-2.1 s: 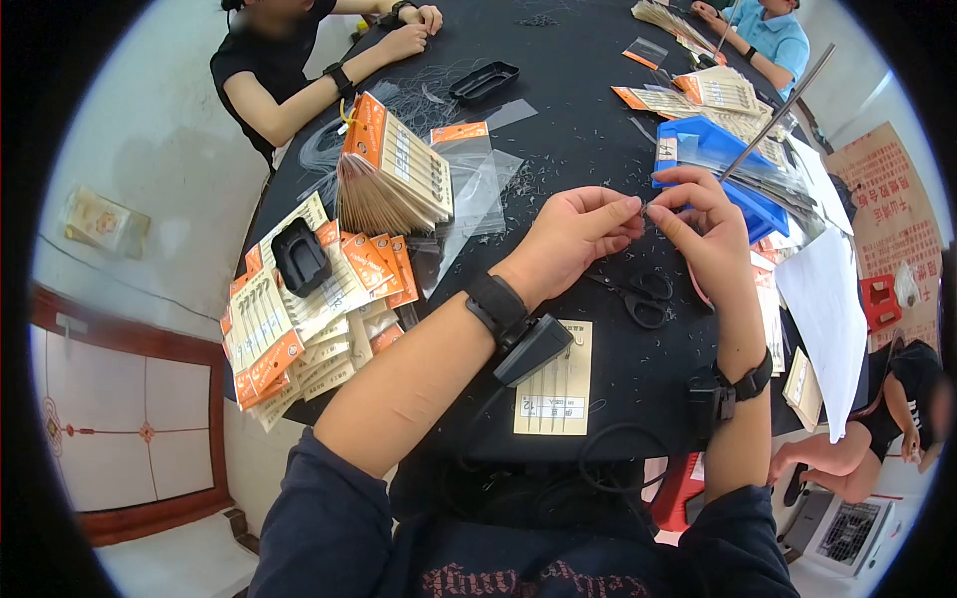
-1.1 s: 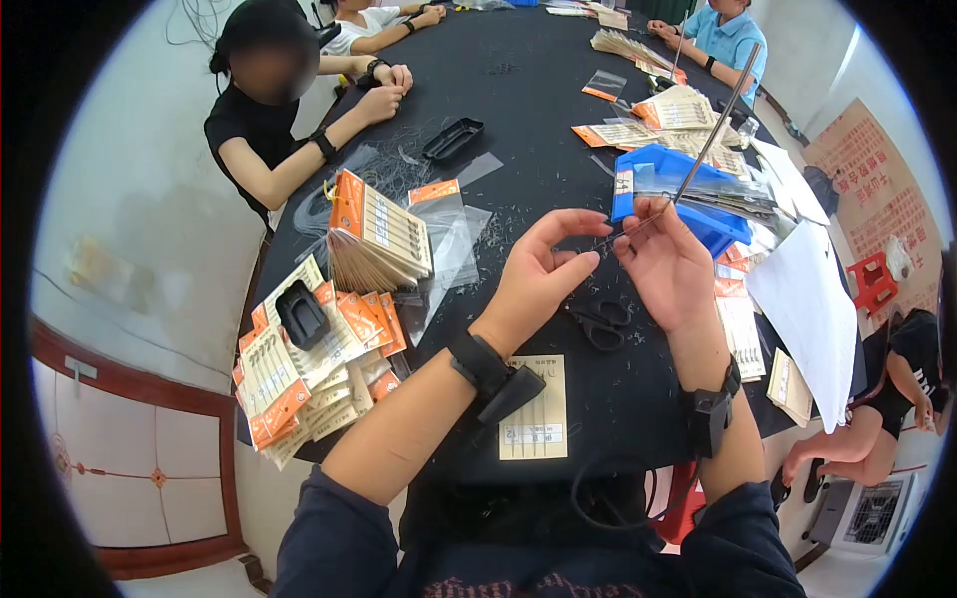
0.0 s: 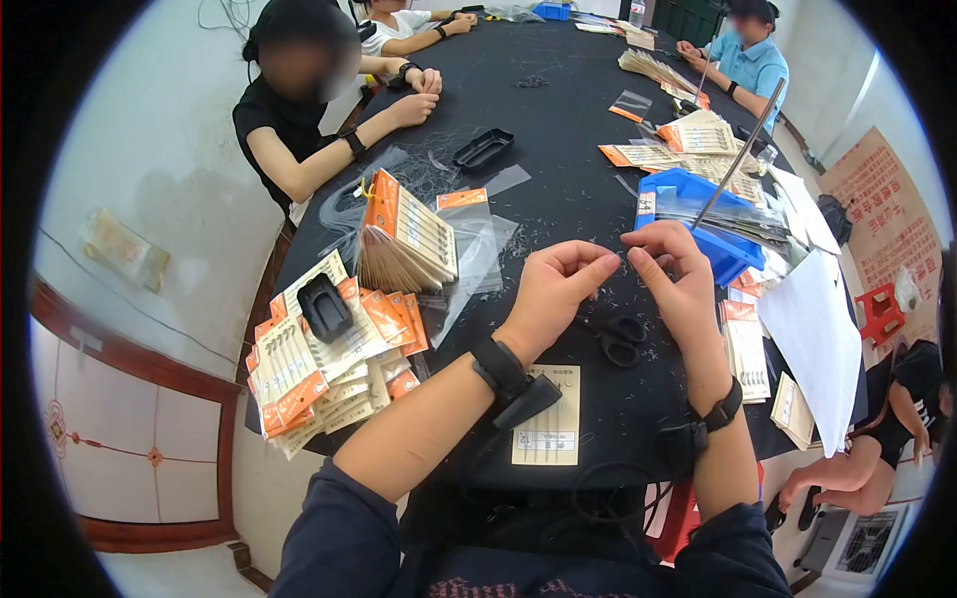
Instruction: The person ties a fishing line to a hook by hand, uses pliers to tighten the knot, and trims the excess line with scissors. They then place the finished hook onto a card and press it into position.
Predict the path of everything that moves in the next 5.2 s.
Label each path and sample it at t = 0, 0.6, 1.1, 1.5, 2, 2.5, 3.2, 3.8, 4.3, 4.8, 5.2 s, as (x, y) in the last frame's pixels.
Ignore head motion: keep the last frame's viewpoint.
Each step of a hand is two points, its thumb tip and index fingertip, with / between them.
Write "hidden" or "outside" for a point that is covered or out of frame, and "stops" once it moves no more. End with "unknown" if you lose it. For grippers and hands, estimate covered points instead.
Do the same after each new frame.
thin clear fishing line with small hook: (624, 256) (627, 259) (624, 261) (628, 268) (632, 267) (646, 252) (669, 256) (633, 255) (636, 252) (634, 256) (644, 267)
left hand: (614, 261)/(614, 263) (619, 268)/(624, 268) (620, 268)/(623, 271) (623, 275)/(627, 277) (623, 272)/(627, 274) (572, 241)/(606, 237) (631, 308)/(630, 315) (594, 242)/(613, 230) (560, 223)/(586, 234) (559, 228)/(581, 236) (611, 258)/(627, 263)
right hand: (632, 254)/(632, 245) (635, 254)/(633, 254) (630, 256)/(629, 252) (632, 267)/(631, 260) (635, 272)/(636, 261) (674, 241)/(678, 241) (696, 233)/(702, 239) (640, 251)/(648, 257) (683, 238)/(682, 244) (678, 249)/(673, 248) (654, 266)/(653, 262)

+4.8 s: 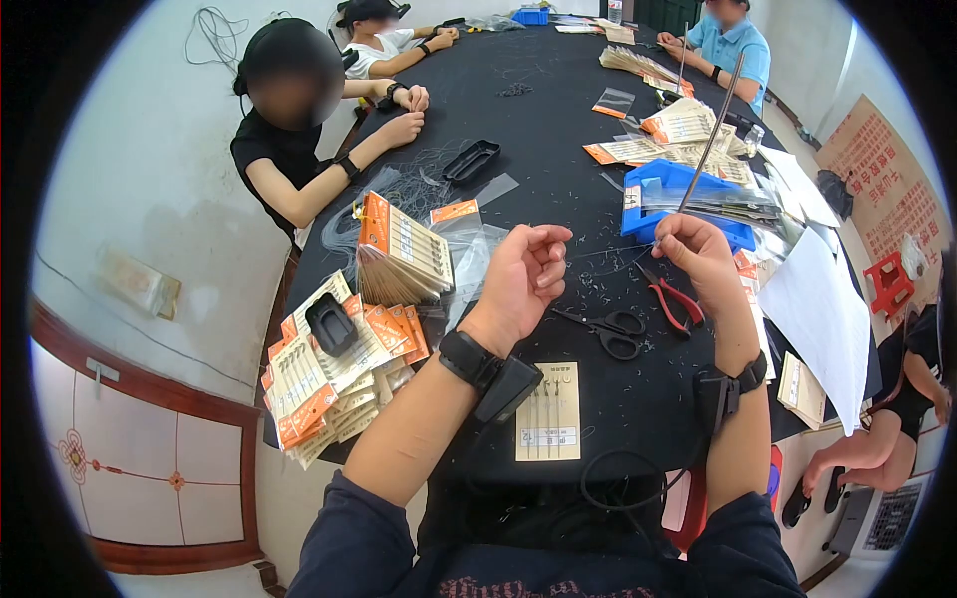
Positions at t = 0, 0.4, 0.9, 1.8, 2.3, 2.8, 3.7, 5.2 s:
thin clear fishing line with small hook: (616, 250) (627, 260) (616, 248) (620, 248) (630, 246) (621, 249) (609, 262) (612, 269)
left hand: (541, 230)/(562, 236) (593, 253)/(611, 257) (541, 229)/(559, 239) (547, 232)/(566, 242) (594, 293)/(603, 283) (578, 238)/(599, 227) (602, 272)/(605, 275) (605, 278)/(608, 281)
right hand: (659, 238)/(656, 237) (637, 257)/(636, 253) (657, 232)/(660, 230) (662, 233)/(666, 229) (667, 226)/(669, 228) (631, 238)/(628, 244) (617, 264)/(615, 252) (620, 262)/(620, 265)

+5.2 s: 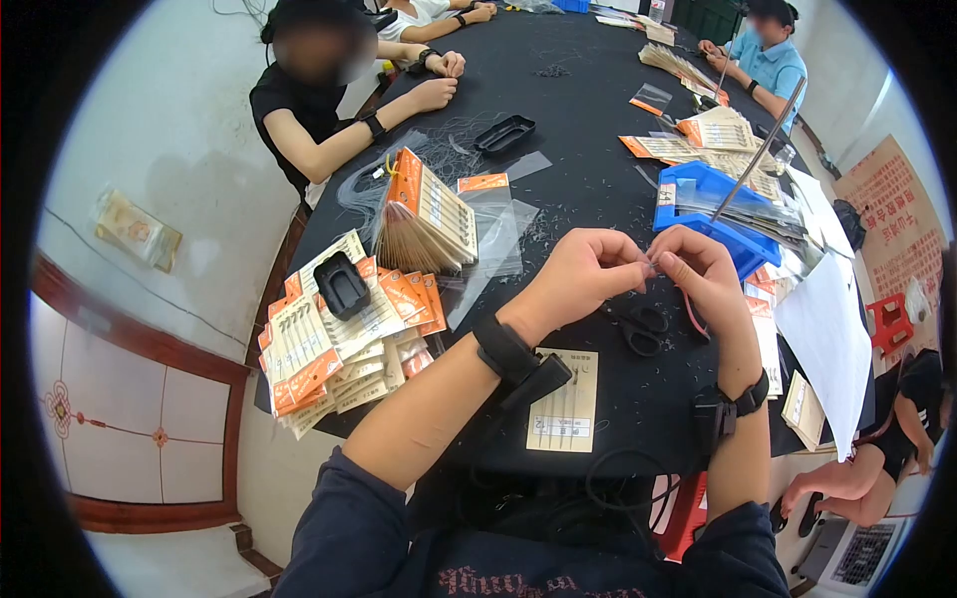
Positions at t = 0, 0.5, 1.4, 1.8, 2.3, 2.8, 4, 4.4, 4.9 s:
thin clear fishing line with small hook: (650, 263) (661, 264) (654, 259) (646, 256) (644, 253) (647, 255) (635, 280) (630, 281) (633, 266)
left hand: (643, 271)/(644, 274) (652, 268)/(655, 273) (647, 267)/(645, 271) (644, 270)/(638, 272) (642, 265)/(637, 271) (634, 262)/(637, 267) (627, 274)/(632, 288) (623, 278)/(627, 291) (628, 263)/(628, 275)
right hand: (659, 257)/(657, 260) (666, 251)/(668, 254) (659, 254)/(663, 262) (648, 258)/(654, 261) (646, 256)/(650, 260) (665, 254)/(669, 242) (653, 282)/(649, 270) (642, 282)/(642, 273) (641, 267)/(635, 255)

